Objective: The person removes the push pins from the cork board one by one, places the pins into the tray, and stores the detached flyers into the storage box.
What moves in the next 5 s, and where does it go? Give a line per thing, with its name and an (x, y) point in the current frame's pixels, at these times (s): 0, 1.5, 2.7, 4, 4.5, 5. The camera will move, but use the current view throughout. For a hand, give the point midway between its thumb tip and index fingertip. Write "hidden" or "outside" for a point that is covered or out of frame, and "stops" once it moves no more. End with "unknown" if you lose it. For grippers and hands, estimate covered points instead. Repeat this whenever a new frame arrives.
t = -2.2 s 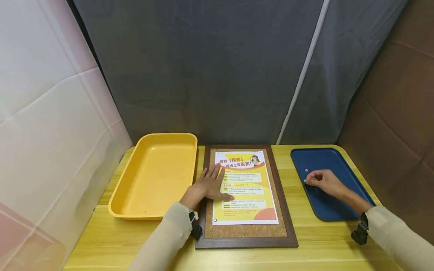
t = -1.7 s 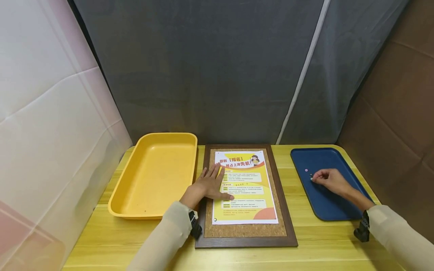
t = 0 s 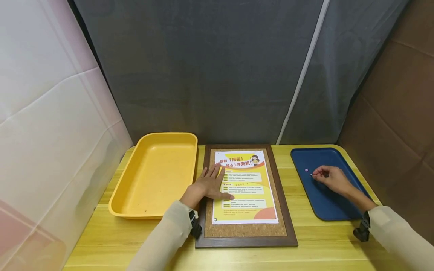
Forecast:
right hand: (303, 176) (260, 191) (226, 208) (208, 217) stops

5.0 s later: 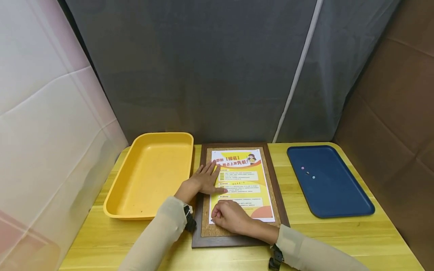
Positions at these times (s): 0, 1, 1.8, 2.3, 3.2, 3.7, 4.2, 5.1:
dark push pin: (212, 219) (212, 220) (222, 216) (232, 208) (252, 198) (263, 193) (273, 186) (295, 177)
right hand: (204, 218) (207, 220) (214, 215) (223, 207) (243, 197) (254, 192) (266, 185) (287, 178)

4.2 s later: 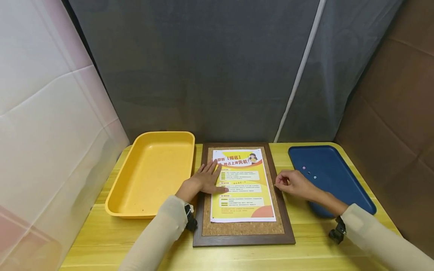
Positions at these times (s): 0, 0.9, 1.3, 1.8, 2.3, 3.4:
dark push pin: (275, 185) (297, 177) (303, 178) (307, 179) hidden (306, 179)
right hand: (267, 185) (288, 177) (295, 177) (298, 178) (294, 176) (262, 169)

